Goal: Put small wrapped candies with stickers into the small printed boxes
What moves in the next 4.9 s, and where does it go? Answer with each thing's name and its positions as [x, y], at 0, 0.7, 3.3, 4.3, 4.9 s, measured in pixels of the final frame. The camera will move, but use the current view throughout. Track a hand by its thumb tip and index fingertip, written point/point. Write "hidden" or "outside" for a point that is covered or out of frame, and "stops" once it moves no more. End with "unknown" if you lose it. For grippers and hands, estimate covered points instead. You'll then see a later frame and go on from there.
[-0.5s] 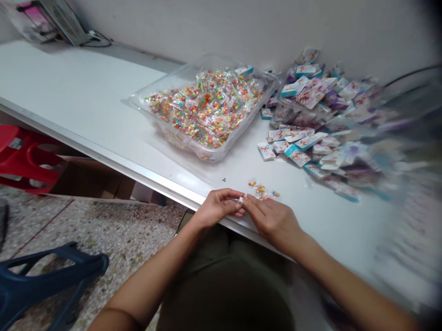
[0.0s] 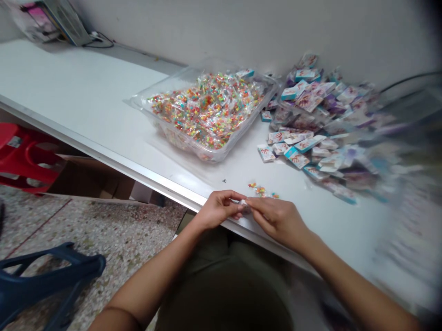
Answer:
small white and blue printed box: [243, 205] [253, 202] [240, 196] stops
colorful sticker sheet: hidden hidden [422, 279] [263, 246] [274, 232]
left hand: [248, 208]/[247, 201] [256, 210]/[255, 191] [343, 249]/[356, 241] [281, 224]/[271, 233] [276, 227]/[268, 232]
right hand: [255, 210]/[243, 205] [263, 203]/[255, 199] [431, 299]/[392, 276] [293, 225]/[286, 225] [290, 222]/[284, 223]

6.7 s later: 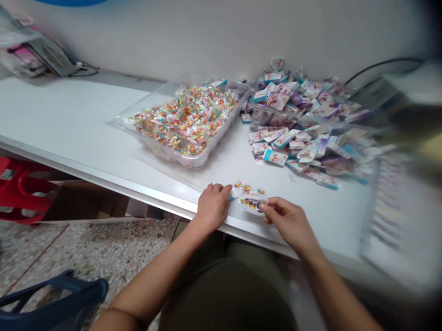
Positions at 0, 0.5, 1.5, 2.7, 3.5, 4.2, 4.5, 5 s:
small white and blue printed box: [229, 195] [242, 200] [231, 204] [233, 201] [231, 204] stops
small clear packet of colorful candies: [247, 188] [247, 188] [243, 193] [235, 195] hidden hidden hidden hidden
left hand: [227, 201]/[231, 189] [240, 216]/[249, 200] [232, 210]/[232, 198] [234, 211]/[232, 193] [232, 211]/[228, 195] [222, 212]/[223, 208] [223, 210]/[221, 207] [223, 207]/[219, 203]
right hand: [260, 204]/[260, 207] [253, 207]/[254, 207] [248, 190]/[248, 186] [240, 198]/[241, 198] [237, 200]/[235, 203] [227, 210]/[230, 211] [226, 216]/[224, 213] [233, 208]/[232, 204]

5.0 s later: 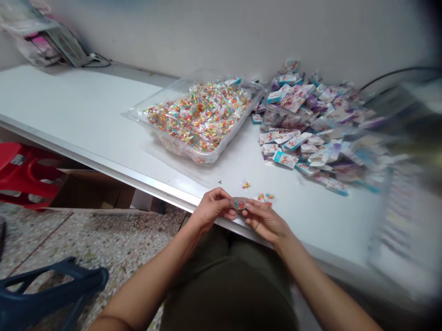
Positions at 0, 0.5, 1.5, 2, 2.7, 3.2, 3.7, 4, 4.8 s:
small white and blue printed box: [239, 204] [240, 205] [235, 203] [237, 202] [277, 162] [312, 177] stops
small white and blue printed box: hidden hidden hidden hidden hidden [326, 192] [301, 207] [300, 224] [230, 182]
colorful sticker sheet: hidden hidden hidden hidden [415, 212] [415, 212] [415, 212] [415, 212] [414, 237]
left hand: [234, 204]/[229, 200] [240, 205]/[232, 200] [237, 204]/[236, 200] [236, 207]/[238, 198] [234, 200]/[233, 190] [238, 200]/[239, 196] [285, 218]/[287, 207] [293, 229]/[295, 223] [232, 186]/[225, 175]
right hand: [244, 206]/[242, 202] [241, 208]/[239, 202] [247, 215]/[235, 203] [245, 213]/[235, 200] [294, 168]/[282, 156] [330, 201]/[328, 192] [310, 216]/[305, 208] [307, 235]/[298, 222] unknown

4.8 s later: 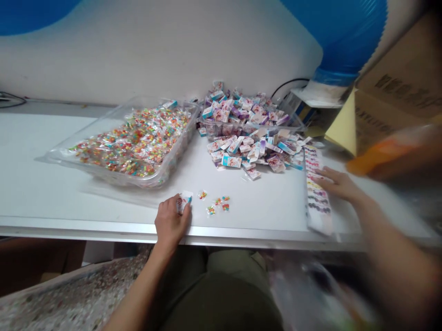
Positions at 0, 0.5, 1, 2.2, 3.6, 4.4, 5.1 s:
small white and blue printed box: [185, 200] [180, 204] [180, 204] [180, 204] [196, 214] [191, 218] [195, 217]
colorful sticker sheet: [291, 207] [266, 239] [206, 259] [201, 238] [196, 211] hidden hidden
small clear packet of colorful candies: [202, 195] [202, 195] [202, 195] [202, 195] [202, 195] [202, 201] [200, 208]
left hand: [187, 205]/[180, 196] [269, 228]/[262, 217] [227, 227]/[224, 228] [211, 224]/[217, 234] [200, 220]/[200, 203] [195, 222]/[191, 208] [200, 221]/[193, 205]

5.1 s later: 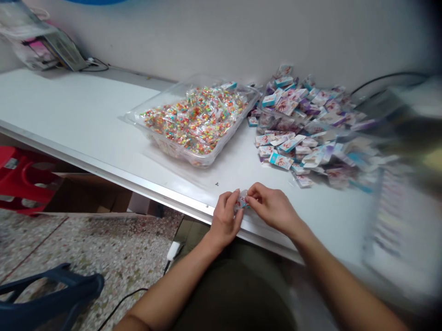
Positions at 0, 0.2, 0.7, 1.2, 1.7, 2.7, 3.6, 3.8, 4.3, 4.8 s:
small white and blue printed box: [240, 203] [240, 204] [238, 204] [234, 205] [233, 205] [231, 202] [234, 206] [260, 147] [256, 177] [256, 177]
small white and purple printed box: hidden hidden hidden hidden hidden hidden hidden hidden [304, 181] [270, 192]
left hand: [241, 208]/[240, 191] [240, 209]/[239, 190] [238, 210]/[235, 195] [235, 210]/[233, 199] [235, 212]/[233, 201] [230, 201]/[229, 198] [229, 201]/[223, 193] [229, 198]/[223, 194] [237, 199]/[234, 198] [283, 194]/[269, 184]
right hand: [249, 199]/[249, 199] [249, 198]/[248, 201] [243, 197]/[243, 190] [235, 201]/[239, 200] [234, 203]/[237, 203] [236, 205]/[229, 200] [235, 212]/[228, 203] [292, 164]/[286, 158] [309, 182]/[309, 189] [272, 204]/[276, 193]

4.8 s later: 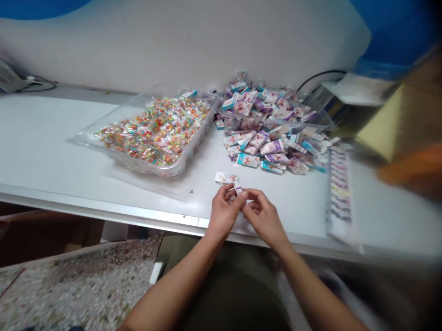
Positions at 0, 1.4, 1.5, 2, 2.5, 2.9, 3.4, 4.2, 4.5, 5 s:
small white and purple printed box: [238, 192] [200, 194] [200, 196] [197, 200] [197, 200] [197, 200] [197, 200] [197, 200] [200, 198] [216, 215]
colorful sticker sheet: [340, 191] [346, 195] [335, 201] [254, 246] [232, 239] [229, 246] [233, 232] [226, 225] [236, 205] [232, 203]
left hand: [248, 192]/[237, 185] [205, 198]/[195, 187] [204, 197]/[193, 187] [260, 223]/[260, 234] [236, 228]/[237, 223] [237, 229]/[234, 238] [236, 233]/[234, 234] [226, 224]/[226, 227] [212, 206]/[198, 191] [216, 211]/[219, 201]
right hand: [241, 203]/[245, 192] [349, 183]/[350, 185] unknown

